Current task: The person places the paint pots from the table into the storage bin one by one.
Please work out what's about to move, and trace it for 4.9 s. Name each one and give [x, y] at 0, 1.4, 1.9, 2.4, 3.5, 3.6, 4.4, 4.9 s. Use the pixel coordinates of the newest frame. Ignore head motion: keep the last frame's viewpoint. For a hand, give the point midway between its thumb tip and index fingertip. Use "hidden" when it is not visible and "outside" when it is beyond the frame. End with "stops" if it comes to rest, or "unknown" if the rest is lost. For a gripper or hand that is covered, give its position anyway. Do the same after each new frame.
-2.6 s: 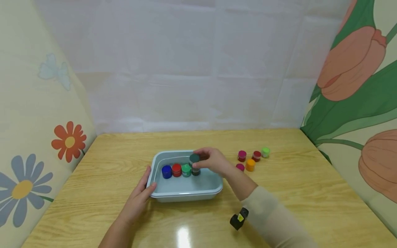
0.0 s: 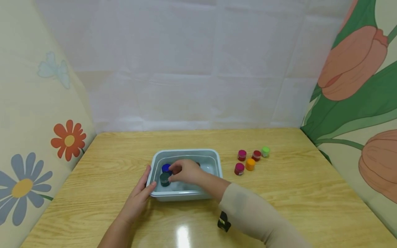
magenta paint pot: [239, 169] [239, 169] [239, 169] [240, 168] [236, 162] [234, 161] [205, 159] [187, 166]
right hand: [157, 174] [220, 159] [227, 162] [227, 165] [223, 159] [221, 158] [191, 157] [173, 164]

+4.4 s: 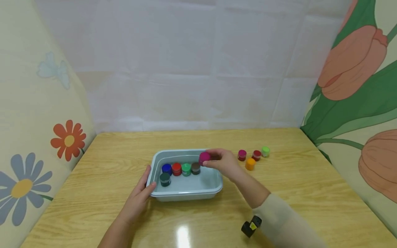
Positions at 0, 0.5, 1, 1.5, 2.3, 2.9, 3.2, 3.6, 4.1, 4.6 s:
magenta paint pot: [205, 159] [187, 166] [179, 172] [178, 176] stops
right hand: [191, 157] [173, 164] [167, 171] [165, 175] [165, 175] [174, 163] [186, 157] [210, 152] [230, 153] [236, 158]

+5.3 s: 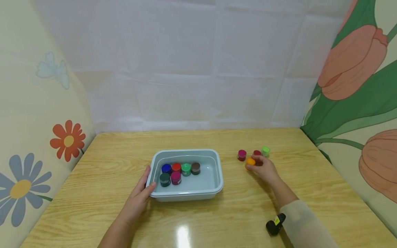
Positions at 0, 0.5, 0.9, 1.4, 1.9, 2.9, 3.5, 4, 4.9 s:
orange paint pot: [251, 163] [247, 159] [239, 154] [223, 151] [202, 157] [187, 174] [186, 177] stops
right hand: [236, 160] [233, 155] [225, 151] [208, 149] [187, 155] [172, 172] [172, 176] [171, 177] [187, 156]

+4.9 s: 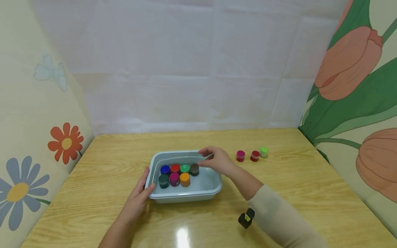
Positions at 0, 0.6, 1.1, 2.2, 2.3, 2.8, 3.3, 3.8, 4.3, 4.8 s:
dark red paint pot: [255, 156] [255, 156] [255, 156] [255, 155] [255, 155] [255, 153] [243, 151] [222, 152] [204, 161] [196, 168]
right hand: [186, 157] [220, 149] [239, 149] [242, 152] [242, 153] [241, 150] [229, 148] [208, 150] [189, 160] [180, 168]

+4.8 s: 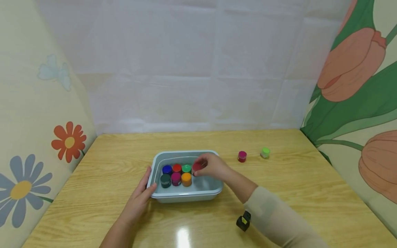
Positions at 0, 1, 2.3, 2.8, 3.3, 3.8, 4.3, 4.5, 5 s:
dark red paint pot: [197, 168] [195, 175] [196, 179] stops
magenta paint pot: [242, 156] [242, 156] [242, 156] [242, 156] [242, 156] [242, 155] [243, 155] [242, 156] [234, 150]
right hand: [182, 168] [180, 174] [189, 162] [209, 149] [226, 147] [229, 151] [229, 153] [228, 153] [220, 147]

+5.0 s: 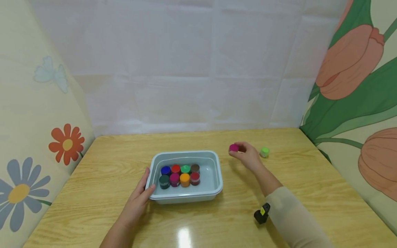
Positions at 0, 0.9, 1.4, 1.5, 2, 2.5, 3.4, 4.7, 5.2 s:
magenta paint pot: [233, 149] [203, 155] [183, 171] [181, 174] [178, 181] [177, 184] [175, 188] stops
right hand: [219, 147] [187, 153] [168, 170] [166, 173] [163, 181] [163, 184] [163, 183] [234, 141] [248, 143]

